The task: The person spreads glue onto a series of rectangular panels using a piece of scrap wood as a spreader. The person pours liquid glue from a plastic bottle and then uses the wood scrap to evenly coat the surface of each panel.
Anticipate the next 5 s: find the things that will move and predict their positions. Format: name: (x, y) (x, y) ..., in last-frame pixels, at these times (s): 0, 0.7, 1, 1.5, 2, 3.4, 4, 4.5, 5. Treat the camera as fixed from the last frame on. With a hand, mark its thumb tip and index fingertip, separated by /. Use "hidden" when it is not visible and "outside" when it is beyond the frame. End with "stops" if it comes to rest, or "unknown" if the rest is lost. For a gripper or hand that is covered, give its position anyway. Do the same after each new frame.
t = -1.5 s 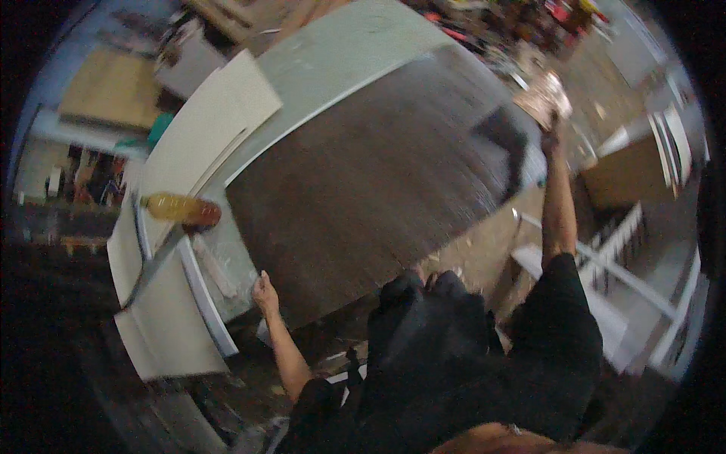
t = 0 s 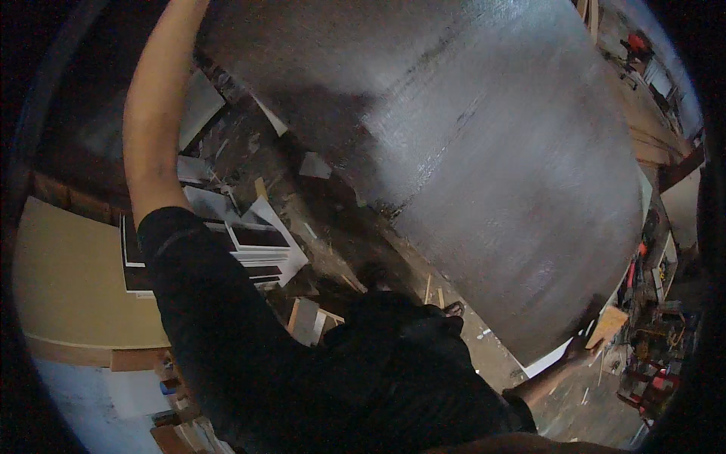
dark brown wood-grain panel: (454, 148) (240, 118) (223, 98) (198, 58) (248, 54) (333, 109) (298, 62) stops
scrap wood spreader: (608, 327) (562, 198) (527, 172) (338, 67) (327, 66) (310, 218) (373, 307) (386, 445) outside
plastic bottle of amber glue: outside outside outside outside outside outside outside (416, 9) (599, 68)
left hand: outside (170, 68)/(175, 68) (158, 71)/(161, 70) (158, 64)/(163, 63) (208, 51)/(211, 50) (253, 51)/(254, 50) (367, 34)/(382, 13) (443, 34)/(429, 15) (546, 102)/(575, 74)
right hand: (602, 340)/(604, 329) (553, 226)/(568, 212) (500, 208)/(536, 194) (310, 116)/(336, 96) (297, 101)/(313, 99) (294, 221)/(321, 225) (327, 311)/(359, 319) (365, 450)/(373, 445) outside

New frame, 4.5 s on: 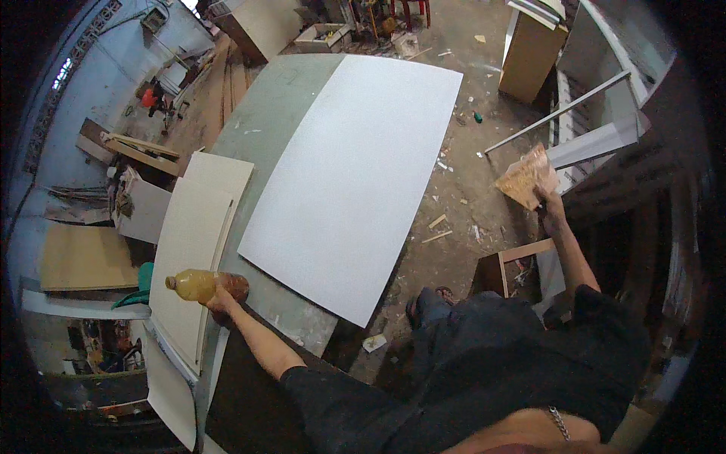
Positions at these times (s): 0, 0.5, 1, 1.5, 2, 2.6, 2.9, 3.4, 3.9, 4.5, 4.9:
scrap wood spreader: (526, 177) (505, 109) (508, 77) (491, 70) (467, 81) (444, 87) (450, 93) (456, 84) (454, 61) (451, 55) (322, 113)
plastic bottle of amber glue: (208, 286) (269, 131) (331, 79) (333, 60) (335, 55) (337, 54) (337, 55) (336, 50) (340, 47) (308, 118) (263, 238)
left hand: (216, 274)/(197, 289) (271, 177)/(246, 155) (324, 130)/(314, 104) (323, 106)/(317, 86) (323, 97)/(319, 78) (327, 94)/(319, 80) (329, 92)/(320, 79) (328, 90)/(321, 73) (327, 88)/(323, 68) (306, 174)/(287, 154) (283, 272)/(254, 255)
right hand: (538, 184)/(533, 185) (513, 109)/(510, 107) (513, 80)/(511, 80) (496, 69)/(494, 71) (476, 85)/(469, 88) (451, 86)/(453, 93) (458, 89)/(455, 95) (465, 82)/(459, 87) (464, 60)/(459, 62) (456, 57)/(454, 58) (343, 105)/(332, 106)

